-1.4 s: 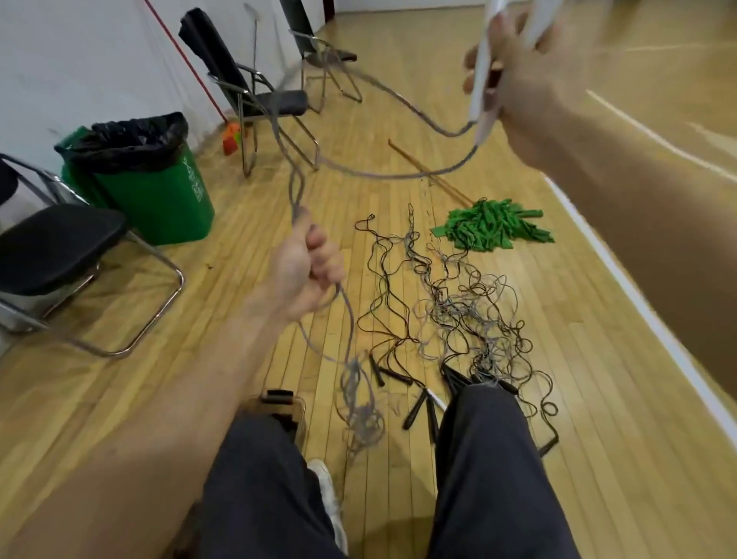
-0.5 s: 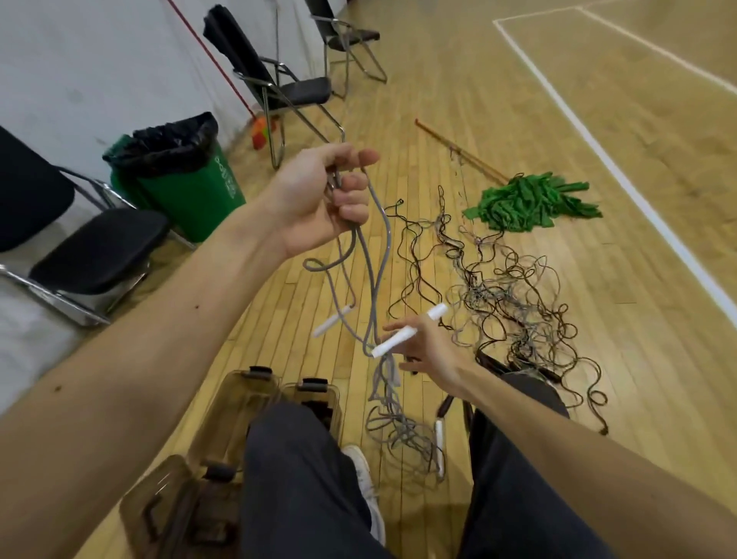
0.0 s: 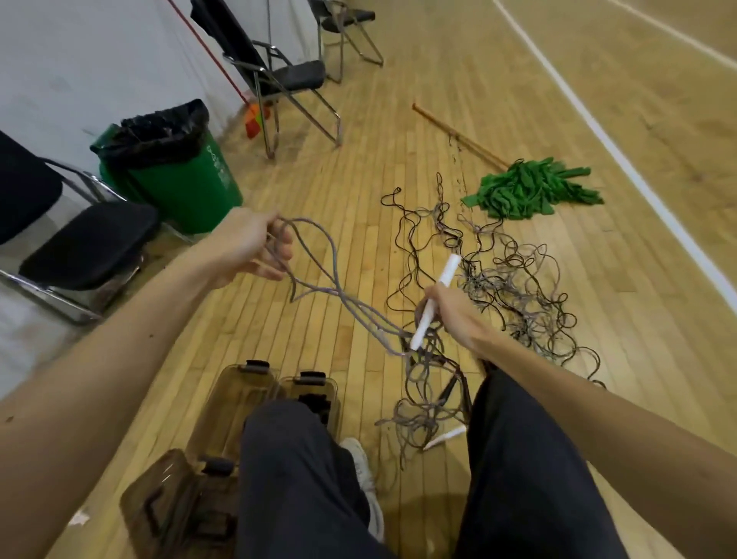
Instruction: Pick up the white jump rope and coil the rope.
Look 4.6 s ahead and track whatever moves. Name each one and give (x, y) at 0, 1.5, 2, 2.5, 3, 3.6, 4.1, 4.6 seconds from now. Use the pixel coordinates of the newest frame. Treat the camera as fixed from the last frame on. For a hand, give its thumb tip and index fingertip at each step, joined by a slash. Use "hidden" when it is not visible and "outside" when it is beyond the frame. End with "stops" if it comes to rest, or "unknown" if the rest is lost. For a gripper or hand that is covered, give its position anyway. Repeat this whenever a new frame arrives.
white-handled jump rope with grey cord: (403, 328) (501, 222) (425, 268) (448, 267) (454, 183) (415, 225) (474, 192) (440, 253)
left hand: (273, 202)/(293, 238) (449, 224)/(449, 237) (391, 140)/(391, 170) (357, 102)/(369, 136) (370, 300)/(359, 294) (263, 141)/(282, 191) (332, 336)/(335, 273) (435, 217)/(433, 221)
right hand: (421, 282)/(419, 314) (483, 181)/(475, 172) (471, 292)/(437, 278) (439, 303)/(470, 323) (558, 197)/(577, 205) (517, 232)/(547, 244) (477, 252)/(504, 262) (431, 305)/(449, 307)

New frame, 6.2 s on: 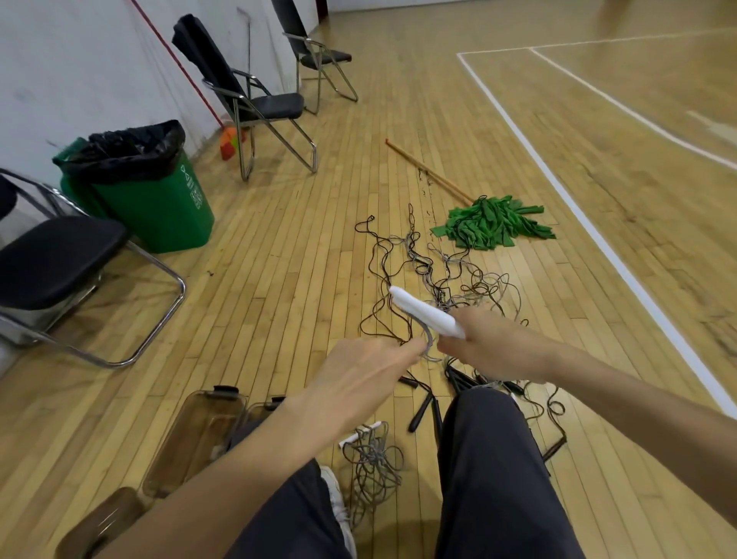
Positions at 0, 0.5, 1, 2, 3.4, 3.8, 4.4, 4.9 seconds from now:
white-handled jump rope with grey cord: (421, 313) (414, 382) (409, 407) (466, 264) (384, 424) (377, 393) (410, 294) (431, 279)
left hand: (412, 348)/(419, 339) (382, 375)/(406, 368) (411, 349)/(427, 355) (427, 344)/(428, 366) (409, 329)/(389, 321) (396, 325)/(385, 313) (408, 319)/(409, 355) (416, 331)/(424, 375)
right hand: (435, 343)/(451, 346) (432, 404)/(456, 407) (417, 438)/(465, 419) (473, 266)/(487, 305) (387, 431)/(437, 436) (383, 403)/(428, 433) (417, 343)/(454, 353) (436, 314)/(461, 319)

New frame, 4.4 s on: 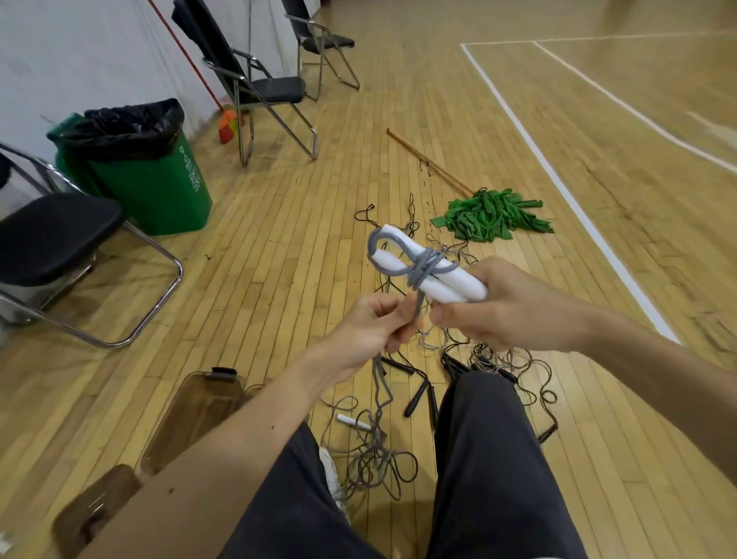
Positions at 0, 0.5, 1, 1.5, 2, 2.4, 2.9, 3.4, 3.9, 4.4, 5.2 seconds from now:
white-handled jump rope with grey cord: (423, 267) (441, 256) (451, 271) (429, 315) (398, 366) (383, 395) (384, 323) (393, 257) (405, 260) (421, 277) (407, 372)
left hand: (419, 293)/(418, 329) (426, 305)/(433, 348) (432, 339)/(416, 374) (422, 312)/(407, 318) (401, 304)/(389, 300) (404, 298)/(395, 293) (406, 285)/(412, 295) (398, 283)/(401, 335) (419, 331)/(397, 357) (411, 327)/(391, 350) (416, 322)/(398, 312)
right hand: (430, 315)/(467, 323) (444, 291)/(469, 297) (453, 293)/(462, 290) (434, 333)/(450, 334) (404, 379)/(442, 395) (391, 419)/(436, 425) (411, 366)/(447, 353) (413, 303)/(435, 300) (413, 290)/(423, 283) (436, 299)/(442, 292) (433, 397)/(462, 385)

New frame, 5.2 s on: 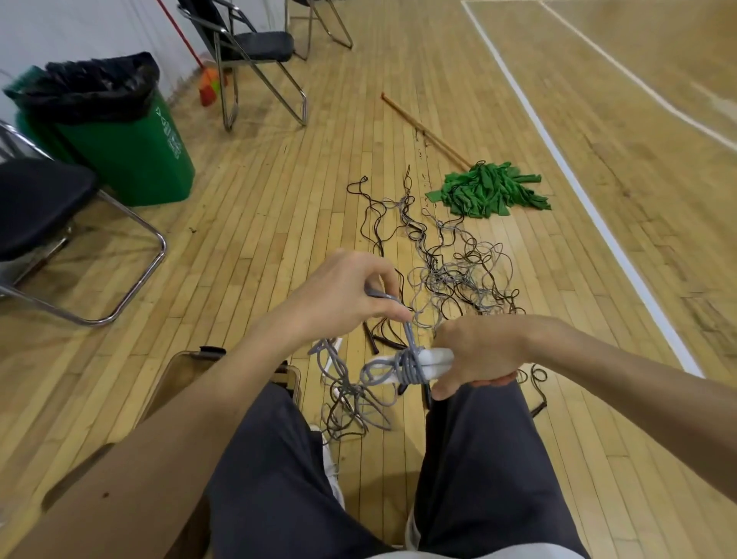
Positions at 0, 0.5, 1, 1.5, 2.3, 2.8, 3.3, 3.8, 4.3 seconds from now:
white-handled jump rope with grey cord: (408, 367) (394, 366) (391, 293) (417, 228) (441, 191) (457, 207) (451, 239) (447, 273) (426, 355)
left hand: (419, 314)/(399, 302) (412, 316)/(401, 319) (387, 305)/(389, 313) (423, 293)/(423, 342) (477, 324)/(444, 231) (453, 275)/(450, 306) (438, 295)/(428, 324) (426, 311)/(415, 312) (430, 299)/(416, 297)
right hand: (435, 391)/(465, 378) (414, 391)/(442, 379) (394, 328)/(409, 288) (409, 268)/(412, 251) (434, 237)/(446, 233) (471, 262)/(474, 250) (463, 277)/(472, 273) (462, 298)/(472, 300) (453, 377)/(474, 372)

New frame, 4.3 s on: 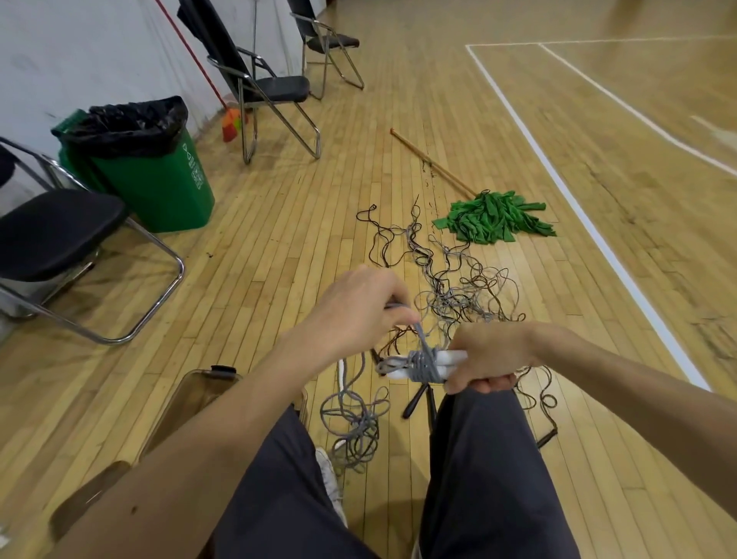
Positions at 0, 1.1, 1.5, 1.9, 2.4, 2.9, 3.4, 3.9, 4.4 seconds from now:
white-handled jump rope with grey cord: (423, 365) (399, 327) (408, 293) (425, 278) (449, 282) (422, 368) (390, 399) (413, 308) (432, 241)
left hand: (425, 312)/(413, 311) (394, 337)/(405, 343) (415, 315)/(427, 353) (429, 345)/(436, 357) (432, 360)/(422, 381) (432, 328)/(407, 349) (410, 324)/(395, 319) (399, 325)/(387, 344) (410, 346)/(395, 367)
right hand: (449, 388)/(468, 383) (422, 363)/(441, 362) (424, 332)/(434, 324) (441, 312)/(450, 306) (460, 307)/(475, 308) (445, 392)/(466, 393) (408, 430)/(430, 426) (399, 364)/(405, 360) (411, 290)/(416, 277)

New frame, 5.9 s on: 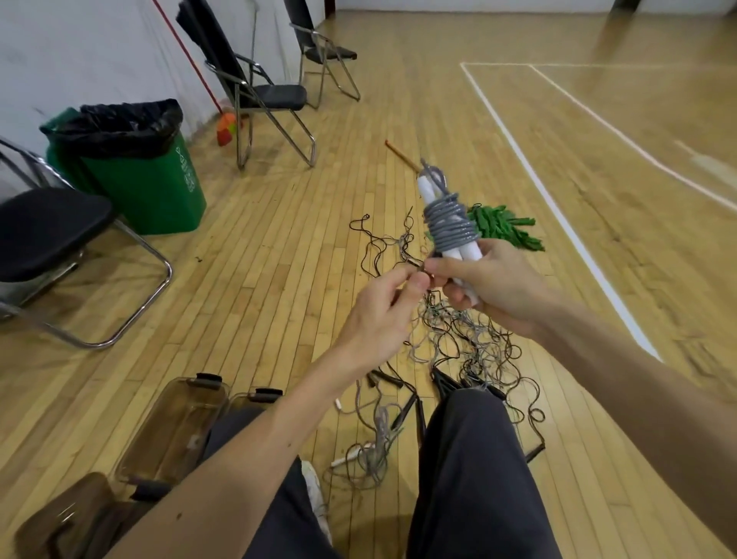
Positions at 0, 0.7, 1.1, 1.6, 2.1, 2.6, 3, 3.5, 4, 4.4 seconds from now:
white-handled jump rope with grey cord: (449, 225) (418, 268) (432, 298) (418, 399) (390, 418) (392, 343) (390, 288) (471, 92) (424, 168) (396, 242)
left hand: (423, 273)/(437, 279) (413, 314)/(409, 336) (414, 337)/(399, 349) (439, 354)/(425, 350) (422, 357)/(402, 342) (384, 349)/(395, 356) (399, 355)/(404, 356) (385, 402)/(381, 410) (375, 439)/(354, 391) (428, 307)/(426, 299)
right hand: (422, 266)/(432, 264) (426, 296)/(436, 306) (449, 318)/(461, 323) (450, 419)/(467, 418) (409, 445)/(445, 435) (401, 386)/(429, 391) (393, 324)/(407, 321) (448, 140)/(464, 133) (421, 208)/(431, 203) (402, 284)/(415, 283)

